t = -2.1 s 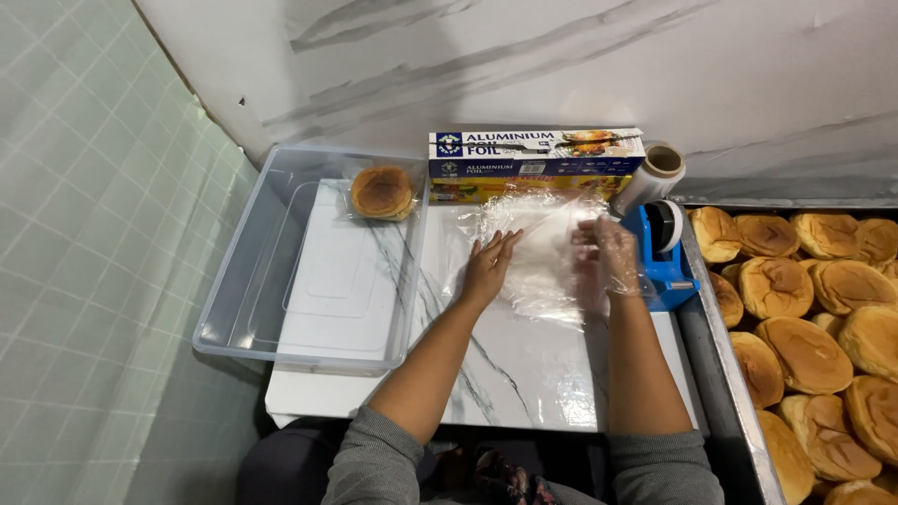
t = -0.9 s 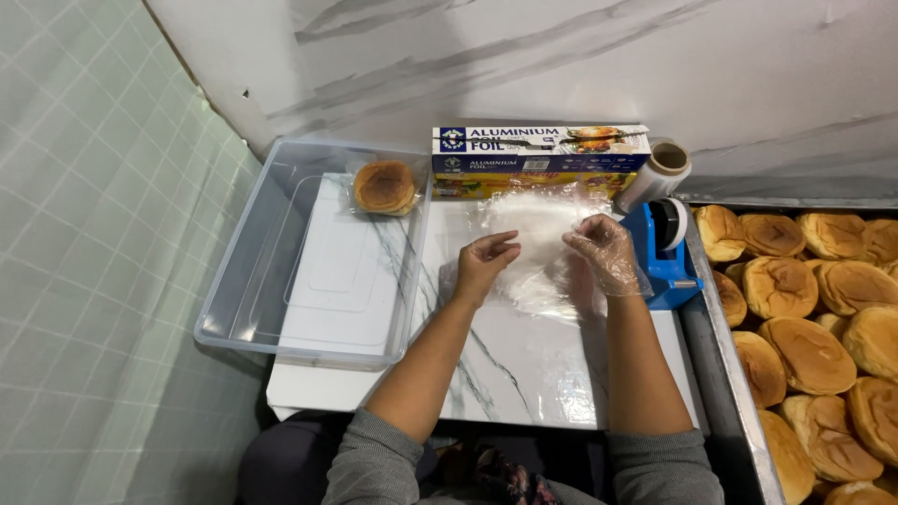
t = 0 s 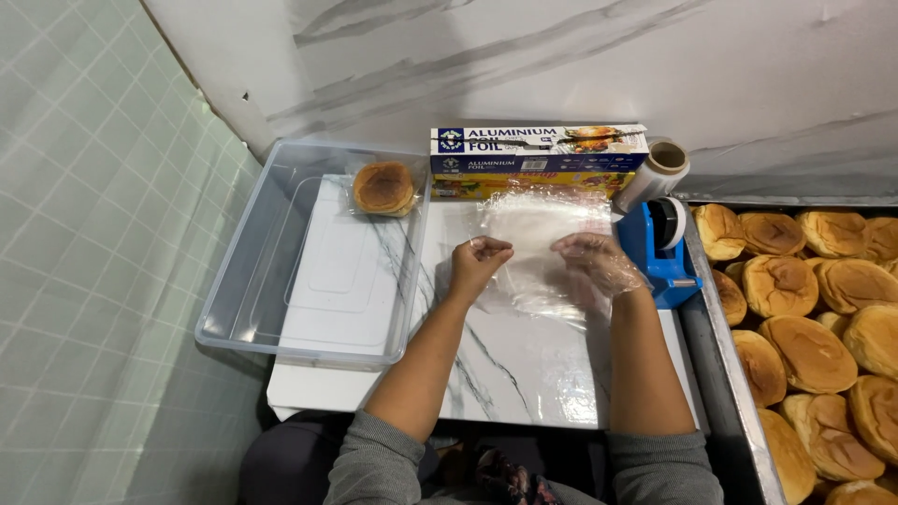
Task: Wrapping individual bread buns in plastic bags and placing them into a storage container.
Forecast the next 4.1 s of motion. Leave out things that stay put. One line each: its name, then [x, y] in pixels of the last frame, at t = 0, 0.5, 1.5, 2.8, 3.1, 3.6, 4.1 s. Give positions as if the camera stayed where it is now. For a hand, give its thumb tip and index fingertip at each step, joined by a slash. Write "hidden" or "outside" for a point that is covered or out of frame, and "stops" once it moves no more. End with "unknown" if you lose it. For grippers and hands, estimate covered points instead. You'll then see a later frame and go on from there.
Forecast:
golden bread bun: [779, 286] [779, 286] [779, 286] [779, 286] [779, 286] [783, 287] [795, 218]
left hand: [515, 253]/[509, 245] [513, 246]/[495, 248] [527, 273]/[526, 239] [469, 230]/[475, 213] [468, 230]/[475, 214] stops
right hand: [565, 254]/[557, 242] [573, 241]/[551, 237] [573, 247]/[563, 193] [739, 187]/[738, 179] [777, 268]/[828, 256] [753, 290]/[798, 300] [790, 210]/[816, 202]

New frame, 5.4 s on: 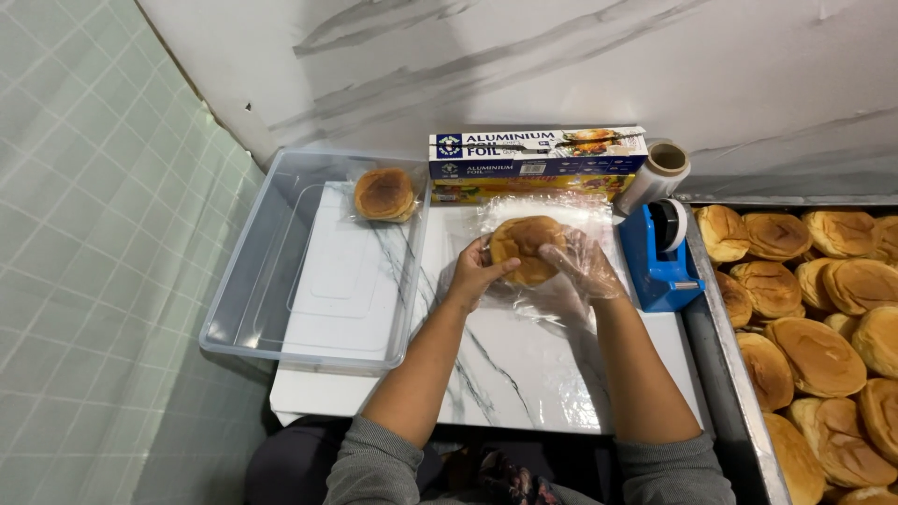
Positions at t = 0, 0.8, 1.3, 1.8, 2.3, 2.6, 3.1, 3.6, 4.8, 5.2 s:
golden bread bun: [529, 250] [511, 242] [490, 230] [518, 242] [529, 275] [526, 271] [526, 220] [522, 245] [523, 257] [520, 253]
clear plastic bag: [532, 254] [522, 247] [511, 230] [522, 238] [530, 269] [531, 263] [527, 226] [526, 244] [527, 256] [523, 254]
left hand: [521, 263]/[506, 234] [519, 251]/[499, 233] [491, 236]/[474, 227] [495, 240]/[485, 221] [502, 236]/[509, 237] [492, 229]/[501, 232] [493, 229]/[498, 224] [490, 236]/[485, 261] [500, 256]/[485, 267] [496, 248]/[485, 263]
right hand: [543, 239]/[537, 220] [556, 235]/[538, 238] [566, 233]/[571, 229] [566, 227]/[556, 218] [549, 237]/[540, 235] [574, 232]/[570, 225] [578, 227]/[568, 234] [567, 233]/[571, 253] [568, 243]/[566, 242] [510, 284]/[508, 250]

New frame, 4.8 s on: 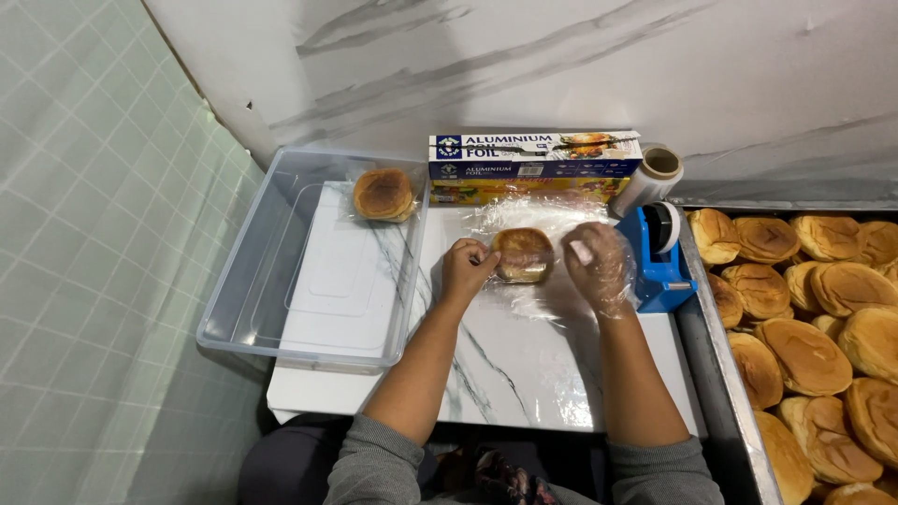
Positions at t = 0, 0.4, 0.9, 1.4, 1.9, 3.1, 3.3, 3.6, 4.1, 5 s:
golden bread bun: [522, 255] [519, 251] [531, 238] [505, 253] [361, 181] [319, 190] stops
clear plastic bag: [525, 255] [521, 254] [531, 240] [508, 254] [364, 183] [320, 190] [318, 189] [322, 187] [314, 188] [313, 186]
left hand: [498, 256]/[483, 267] [494, 248]/[483, 263] [503, 244]/[477, 215] [502, 238]/[497, 234] [346, 178]/[337, 175] [320, 187]/[285, 199] [287, 173]/[303, 181] [288, 167]/[309, 175] [350, 171]/[349, 180] [355, 245]/[348, 234]
right hand: [565, 243]/[563, 242] [508, 283]/[507, 249] [541, 254]/[544, 231] [523, 255]/[528, 260] [539, 242]/[539, 241] stops

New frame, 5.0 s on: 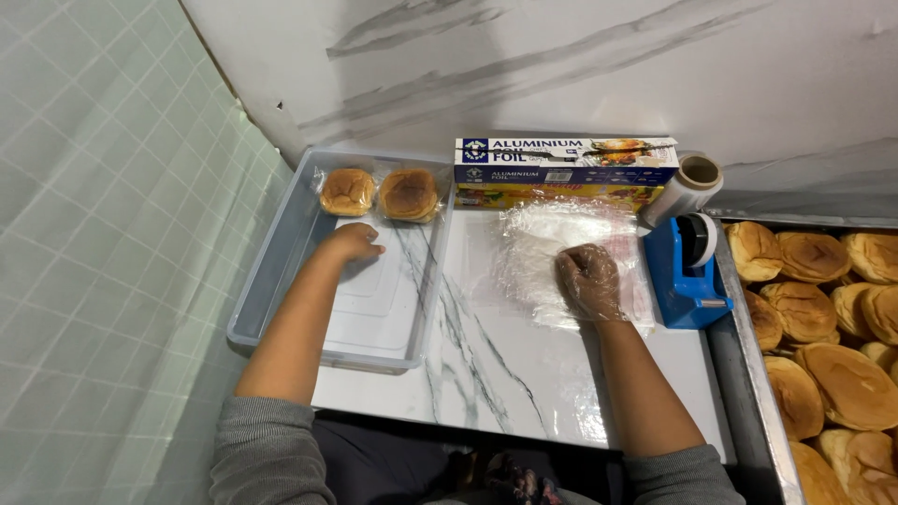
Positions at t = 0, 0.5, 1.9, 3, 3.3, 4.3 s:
stack of two wrapped buns: [408, 194] [408, 194] [413, 204] [408, 227] [400, 207] [415, 216]
left hand: [380, 249]/[374, 237] [382, 199]/[379, 187] [417, 226]/[413, 185] [411, 248]/[419, 198] [406, 221]/[384, 177] [413, 209]/[395, 191]
right hand: [563, 255]/[563, 255] [565, 257]/[565, 256] [565, 256]/[564, 259] [565, 257]/[565, 259] [574, 249]/[577, 240] [402, 242]/[403, 200]

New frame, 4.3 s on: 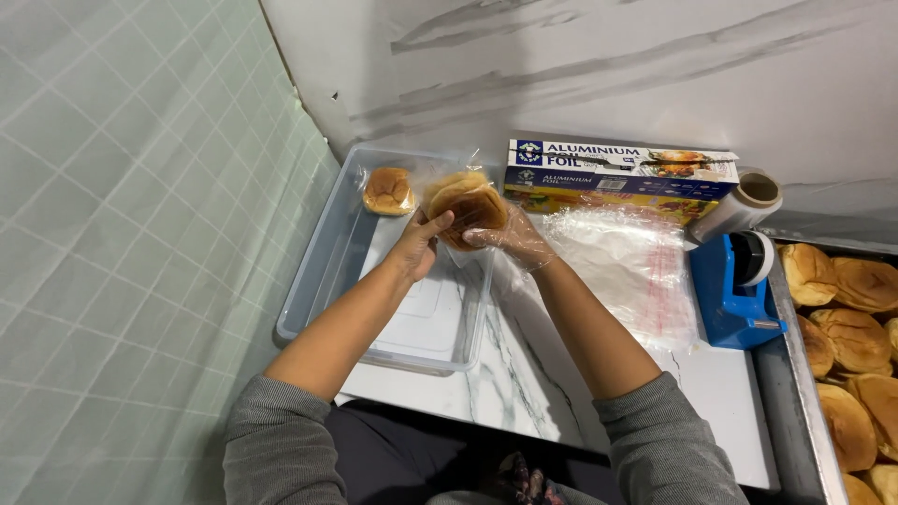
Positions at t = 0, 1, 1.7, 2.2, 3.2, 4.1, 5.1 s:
golden bread bun: [389, 191] [394, 192] [398, 199] [389, 209] [440, 215] [435, 231] [400, 172]
clear plastic bag: [389, 191] [396, 191] [400, 198] [389, 204] [432, 208] [433, 230] [401, 171]
stack of two wrapped buns: [467, 212] [441, 249] [443, 249] [446, 248] [458, 229] [441, 255] [409, 191]
left hand: [465, 205]/[444, 186] [375, 182]/[383, 169] [400, 210]/[399, 178] [399, 217]/[387, 190] [397, 198]/[427, 204] [409, 302]/[423, 203] [403, 214]/[383, 168]
right hand: [458, 238]/[461, 195] [455, 274]/[452, 239] [455, 275]/[451, 240] [456, 274]/[452, 239] [445, 247]/[457, 206] [456, 285]/[454, 241] [490, 305]/[479, 264]

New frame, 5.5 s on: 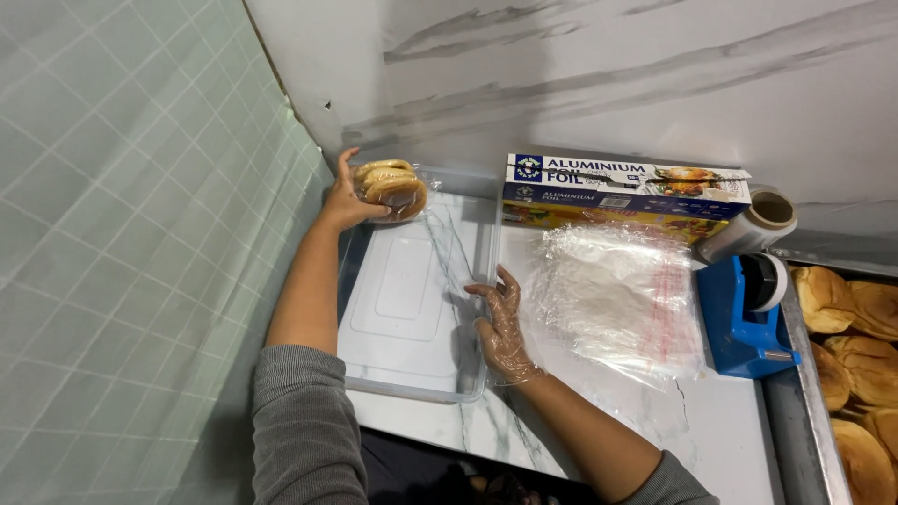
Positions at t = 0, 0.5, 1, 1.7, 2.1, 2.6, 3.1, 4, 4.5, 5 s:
stack of two wrapped buns: [396, 195] [392, 195] [383, 189] [388, 195] [379, 187] [377, 184] [385, 192] [384, 196] [385, 200] [389, 191]
left hand: [386, 214]/[357, 152] [370, 216]/[392, 166] [368, 209]/[378, 149] [397, 229]/[401, 177] [401, 226]/[409, 195] [407, 219]/[405, 198] [396, 215]/[387, 159] [390, 182]/[377, 149] [399, 174]/[389, 146] [410, 177]/[388, 138]
right hand: [479, 325]/[467, 290] [478, 324]/[467, 290] [478, 325]/[467, 289] [479, 326]/[467, 289] [481, 327]/[477, 280] [483, 329]/[477, 279] [481, 329]/[474, 279] [481, 329]/[471, 291] [474, 330]/[470, 283] [479, 319]/[476, 273]

